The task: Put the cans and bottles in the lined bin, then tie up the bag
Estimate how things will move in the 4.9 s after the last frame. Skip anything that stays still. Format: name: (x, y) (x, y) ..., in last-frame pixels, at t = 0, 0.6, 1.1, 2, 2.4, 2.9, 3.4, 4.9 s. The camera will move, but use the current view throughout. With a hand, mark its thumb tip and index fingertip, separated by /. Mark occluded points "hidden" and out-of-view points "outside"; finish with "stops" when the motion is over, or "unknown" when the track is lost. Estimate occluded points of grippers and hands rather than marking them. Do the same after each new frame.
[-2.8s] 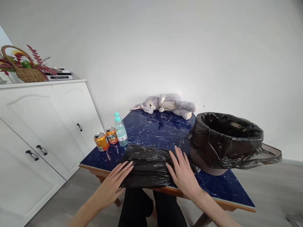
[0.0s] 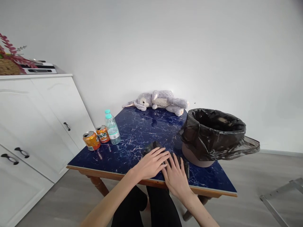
folded black plastic bag: (166, 161) (164, 162) (168, 164) (186, 158) (186, 154) (191, 156) stops
left hand: (166, 166)/(173, 156) (157, 164)/(162, 152) (150, 158)/(152, 146) (149, 158)/(151, 150) (145, 161)/(148, 152) (132, 158)/(133, 150) (131, 158)/(132, 151) (129, 157)/(131, 152)
right hand: (162, 168)/(164, 157) (162, 170)/(165, 156) (168, 175)/(168, 160) (193, 162)/(187, 154) (193, 159)/(188, 151) (166, 171)/(159, 162) (157, 170)/(152, 162) (160, 164)/(155, 161)

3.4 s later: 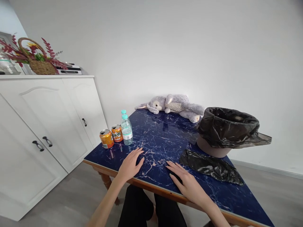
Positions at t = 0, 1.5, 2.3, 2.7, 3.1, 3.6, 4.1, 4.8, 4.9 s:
right hand: (171, 177)/(165, 167) (175, 171)/(169, 167) stops

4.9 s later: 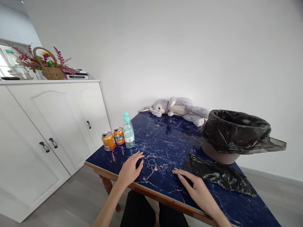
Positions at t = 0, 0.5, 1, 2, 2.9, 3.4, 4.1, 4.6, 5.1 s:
grey plastic waste bin: (226, 145) (226, 145) (224, 143) (177, 135) (167, 145) stops
black bin liner bag: (235, 132) (235, 132) (228, 131) (179, 125) (170, 136) stops
clear bottle with teal cap: (129, 134) (129, 134) (129, 134) (129, 134) (129, 134) (130, 134) (167, 125) hidden hidden
clear bottle with teal cap: (126, 124) (126, 124) (126, 124) (126, 124) (126, 124) (126, 124) (126, 124) (127, 129) (160, 95)
left hand: (144, 161)/(146, 156) (143, 161)/(146, 156) (143, 160)/(145, 156) (141, 161)/(145, 158) (127, 126)/(126, 119) (133, 123)/(135, 118) (129, 111)/(130, 110) (131, 117)/(131, 115) (158, 88)/(160, 75)
right hand: (179, 175)/(173, 171) (180, 173)/(173, 170) (228, 126)/(234, 113) (189, 124)/(193, 126) (197, 176)/(202, 190) (196, 174)/(199, 186) (197, 174)/(199, 186) stops

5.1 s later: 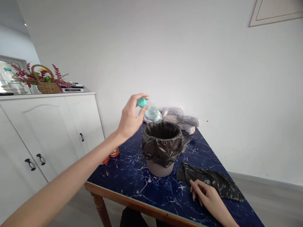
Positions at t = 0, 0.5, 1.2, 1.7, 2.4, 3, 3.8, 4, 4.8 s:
clear bottle with teal cap: (151, 111) (160, 138) stops
orange soda can: (115, 152) (115, 152) (113, 151) (136, 116) (150, 136) stops
orange soda can: (105, 160) (105, 160) (105, 160) (105, 160) (105, 160) (140, 120) (162, 130) stops
left hand: (148, 107)/(148, 97) (134, 120)/(134, 118) (125, 144)/(122, 139) (136, 119)/(133, 110) (115, 144)/(108, 140) (138, 113)/(135, 113) (126, 151)/(124, 150) (123, 161)/(122, 156) (122, 167)/(123, 160)
right hand: (191, 182)/(194, 196) (190, 182)/(193, 196) (190, 183)/(193, 195) (190, 183)/(193, 195) (191, 182)/(193, 196) (190, 182)/(192, 195) (190, 182)/(192, 194) (188, 184)/(192, 197) (173, 134)/(180, 140)

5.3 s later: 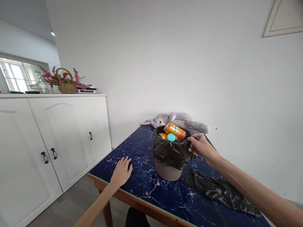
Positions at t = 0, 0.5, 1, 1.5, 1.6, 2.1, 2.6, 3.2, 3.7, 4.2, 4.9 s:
grey plastic waste bin: (170, 160) (170, 159) (170, 159) (169, 159) (169, 159) (168, 167) (175, 171) stops
black bin liner bag: (172, 151) (172, 151) (172, 151) (172, 151) (172, 151) (171, 158) (173, 159) (181, 140) (180, 130) (181, 152) (176, 161)
left hand: (131, 165)/(131, 159) (131, 166)/(131, 159) (131, 165)/(131, 159) (131, 166)/(131, 160) (131, 165)/(131, 160) (131, 166)/(131, 160) (145, 150)/(149, 159) (151, 121)/(147, 122) (143, 113)/(134, 111) (128, 153)/(118, 151) (132, 173)/(130, 165)

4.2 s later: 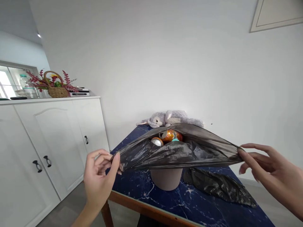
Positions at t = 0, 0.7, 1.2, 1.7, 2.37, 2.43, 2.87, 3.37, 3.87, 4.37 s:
black bin liner bag: (175, 151) (173, 160) (179, 153) (175, 135) (172, 133) (172, 135) (170, 134) (172, 131) (172, 127) (176, 131)
left hand: (120, 157)/(109, 156) (127, 177)/(126, 168) (138, 139)/(141, 140) (131, 117)/(130, 125) (139, 102)/(136, 107) (144, 101)/(141, 105) (170, 101)/(162, 97) (170, 120)/(168, 125) (155, 105)/(156, 109) (183, 119)/(177, 115)

